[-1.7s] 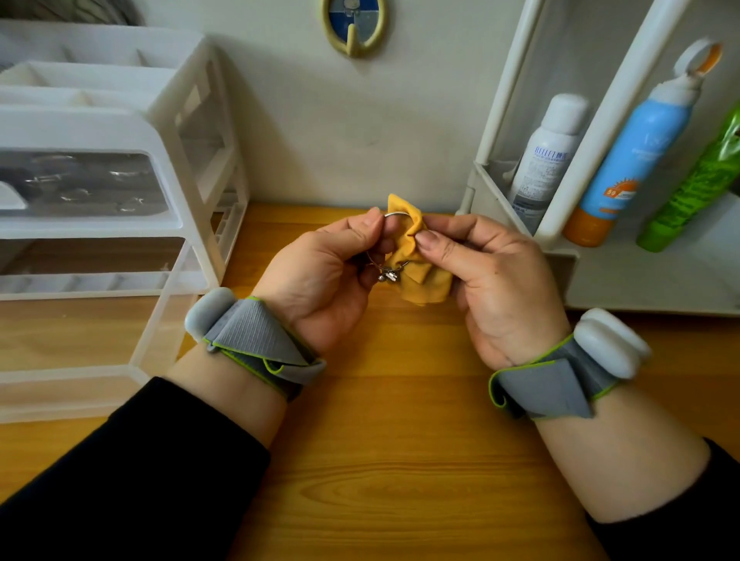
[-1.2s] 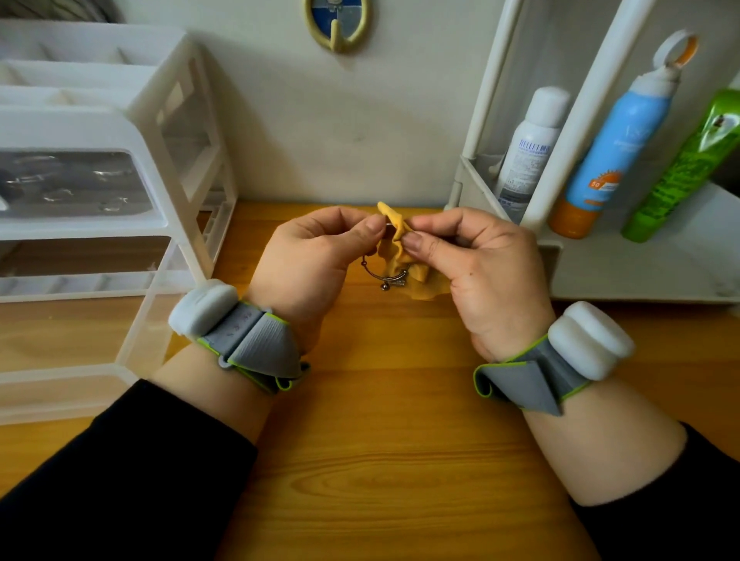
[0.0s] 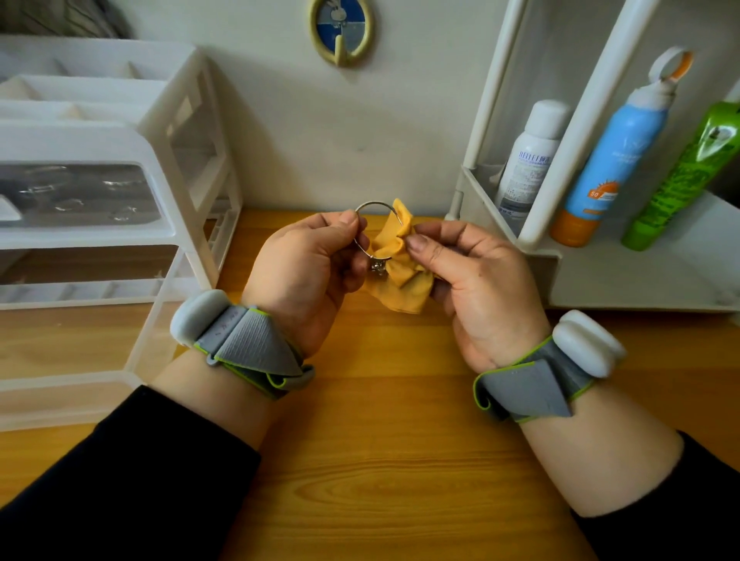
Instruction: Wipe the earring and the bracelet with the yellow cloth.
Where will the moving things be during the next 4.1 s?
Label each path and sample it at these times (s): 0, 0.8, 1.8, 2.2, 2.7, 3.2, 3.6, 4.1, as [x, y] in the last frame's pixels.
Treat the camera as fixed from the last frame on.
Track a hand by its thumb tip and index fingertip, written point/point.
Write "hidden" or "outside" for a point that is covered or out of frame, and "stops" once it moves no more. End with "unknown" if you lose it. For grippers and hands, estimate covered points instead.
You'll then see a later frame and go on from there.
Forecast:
yellow cloth: [400, 261] [395, 273] [394, 282] [397, 281] [403, 284] [424, 278] stops
small silver hoop earring with beads: [377, 232] [374, 240] [385, 229] [379, 229] [358, 223] [389, 244] [393, 252] [393, 261]
left hand: [356, 219]/[369, 226] [353, 225]/[369, 231] [361, 221]/[375, 225] [355, 220]/[369, 224] [334, 210]/[344, 214] [382, 215]/[379, 220] [388, 228]/[384, 235] [377, 225]/[371, 232]
right hand: [405, 240]/[410, 231] [405, 244]/[403, 237] [392, 267]/[379, 249] [391, 260]/[391, 249] [405, 255]/[401, 247] [433, 236]/[420, 244] [439, 235]/[423, 240] [433, 238]/[421, 244]

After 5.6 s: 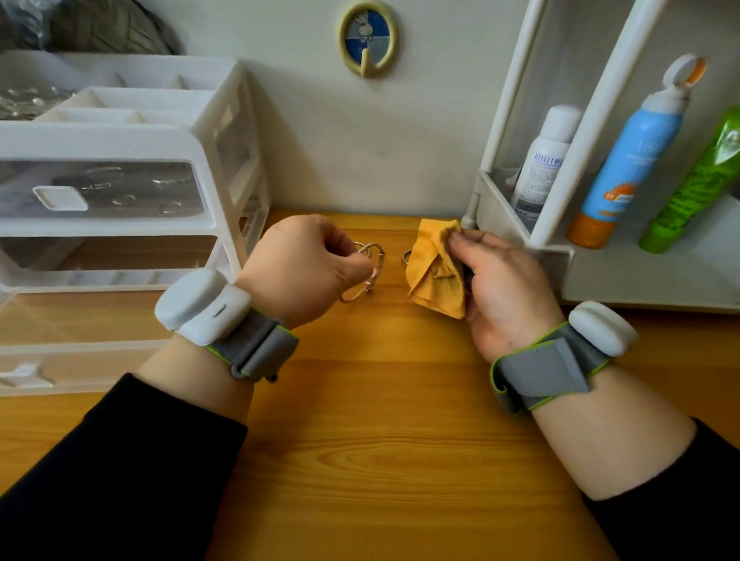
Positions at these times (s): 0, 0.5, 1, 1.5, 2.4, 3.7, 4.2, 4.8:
yellow cloth: [436, 268] [417, 253] [408, 272] [421, 263] [418, 265] stops
large silver bangle bracelet: [360, 273] [391, 287] [395, 297] [394, 272] [392, 268] [389, 248] [392, 271] [390, 264]
left hand: [369, 256]/[365, 260] [387, 242]/[390, 253] [395, 246]/[396, 268] [383, 229]/[389, 248] [369, 228]/[387, 250] [355, 222]/[377, 246] [381, 218]/[391, 251] [368, 218]/[384, 248]
right hand: [444, 234]/[432, 234] [424, 235]/[414, 224] [400, 255]/[395, 238] [414, 245]/[415, 228] [417, 246]/[418, 230] [415, 249]/[418, 233] [413, 252]/[411, 242] [415, 251]/[415, 238]

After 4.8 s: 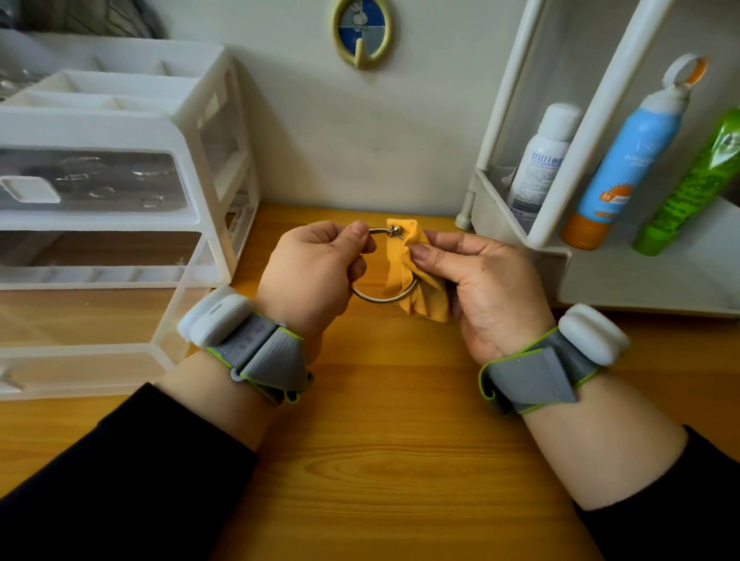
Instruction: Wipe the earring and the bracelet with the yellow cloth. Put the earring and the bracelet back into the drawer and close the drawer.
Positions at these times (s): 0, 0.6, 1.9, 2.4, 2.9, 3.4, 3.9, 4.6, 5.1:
yellow cloth: [414, 271] [416, 261] [432, 249] [422, 246] [420, 249] [419, 251] [419, 254] [401, 327] [417, 339]
large silver bangle bracelet: [383, 265] [391, 273] [401, 228] [394, 251] [386, 228] [386, 224] [369, 233] [329, 262] [307, 240]
left hand: [360, 216]/[377, 247] [376, 235]/[392, 258] [372, 230]/[388, 242] [366, 216]/[384, 229] [351, 213]/[373, 224] [345, 212]/[370, 221] [330, 209]/[356, 222] [298, 229]/[317, 237] [272, 201]/[293, 212]
right hand: [409, 251]/[409, 237] [411, 247]/[413, 223] [426, 229]/[434, 206] [415, 237]/[419, 210] [413, 237]/[420, 207] [421, 233]/[425, 204] [425, 237]/[423, 206] [415, 325]/[393, 313] [396, 277]/[394, 279]

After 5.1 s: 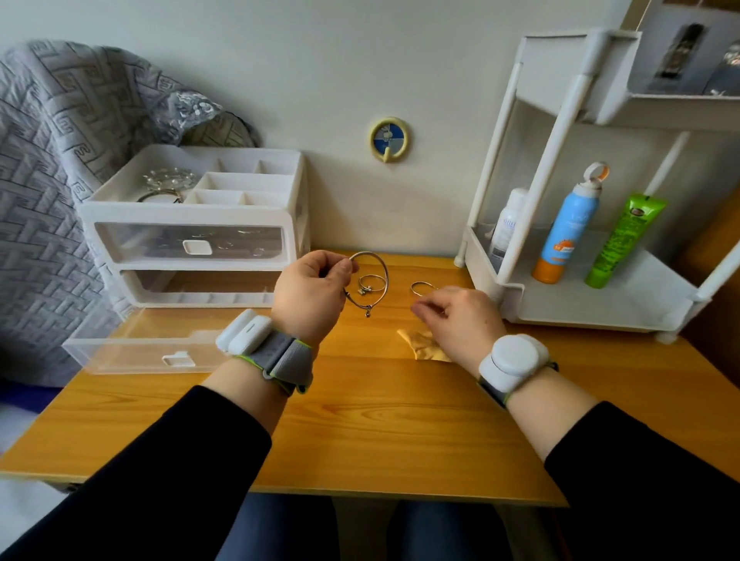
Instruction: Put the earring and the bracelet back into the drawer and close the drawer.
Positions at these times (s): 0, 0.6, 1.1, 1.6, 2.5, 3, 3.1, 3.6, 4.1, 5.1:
small silver hoop earring with beads: [422, 289] [416, 287] [402, 287] [331, 275] [220, 311] [231, 318] [230, 320] [224, 319] [231, 299] hidden
large silver bangle bracelet: [364, 280] [351, 272] [340, 268] [252, 259] [182, 311] [192, 316] [194, 320] [200, 323] [198, 305] [186, 306]
left hand: [345, 258]/[358, 265] [332, 248]/[343, 254] [316, 242]/[328, 250] [215, 233]/[230, 235] [171, 279]/[170, 295] [158, 292]/[172, 299] [157, 298]/[169, 306] [191, 329]/[190, 325] [188, 311]/[189, 315] [310, 287]/[308, 290]
right hand: [413, 302]/[411, 303] [421, 290]/[421, 292] [407, 283]/[409, 295] [332, 265]/[333, 268] [227, 302]/[235, 312] [238, 314]/[246, 321] [238, 313]/[248, 322] [233, 320]/[230, 331] [241, 306]/[226, 308] [372, 284]/[370, 284]

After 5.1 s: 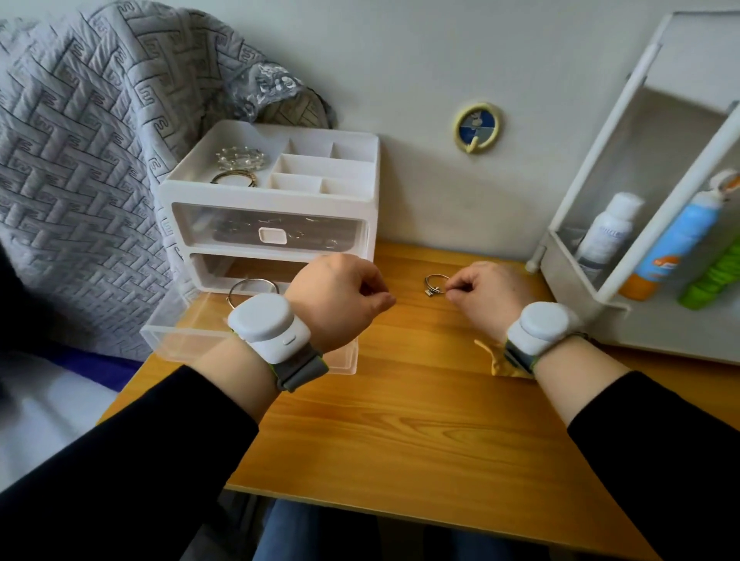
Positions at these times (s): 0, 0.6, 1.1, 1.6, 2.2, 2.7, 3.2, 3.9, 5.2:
small silver hoop earring with beads: [437, 285] [436, 291] [432, 298] [395, 291] [273, 306] [275, 324] [279, 333] [270, 324] hidden
clear plastic drawer with white handle: [254, 327] [254, 327] [254, 327] [254, 327] [254, 327] [254, 327] [254, 327] [259, 317] [279, 274]
left hand: [396, 290]/[391, 292] [391, 296]/[387, 300] [377, 294]/[371, 298] [314, 298]/[307, 307] [235, 308]/[230, 313] [230, 314]/[227, 318] [223, 328]/[224, 318] [223, 304]/[221, 302] [252, 295]/[252, 272]
right hand: [448, 288]/[444, 286] [443, 292]/[443, 292] [440, 296]/[437, 301] [404, 291]/[406, 298] [278, 299]/[282, 303] [283, 316]/[286, 322] [281, 312]/[281, 318] [304, 314]/[303, 311] [332, 285]/[319, 279]

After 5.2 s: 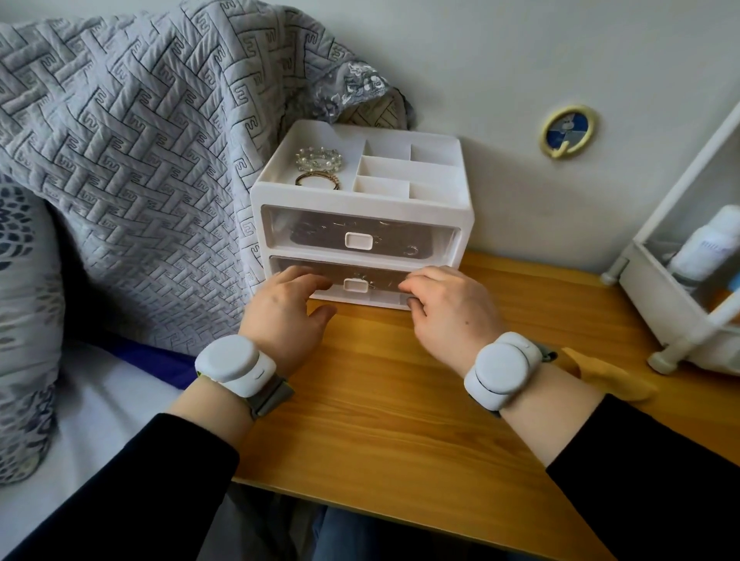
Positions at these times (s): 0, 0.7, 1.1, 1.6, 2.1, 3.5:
yellow cloth: [607, 375] [607, 375] [607, 375] [610, 371] [589, 364] [541, 291]
left hand: [332, 302]/[329, 277] [452, 342]/[449, 323] [551, 373]/[538, 357] [597, 369]/[563, 362] [562, 342]/[566, 343] [513, 294]/[510, 275]
right hand: [415, 295]/[399, 287] [523, 321]/[490, 317] [627, 359]/[573, 333] [593, 378]/[578, 343] [568, 372]/[548, 307] [548, 284]/[545, 265]

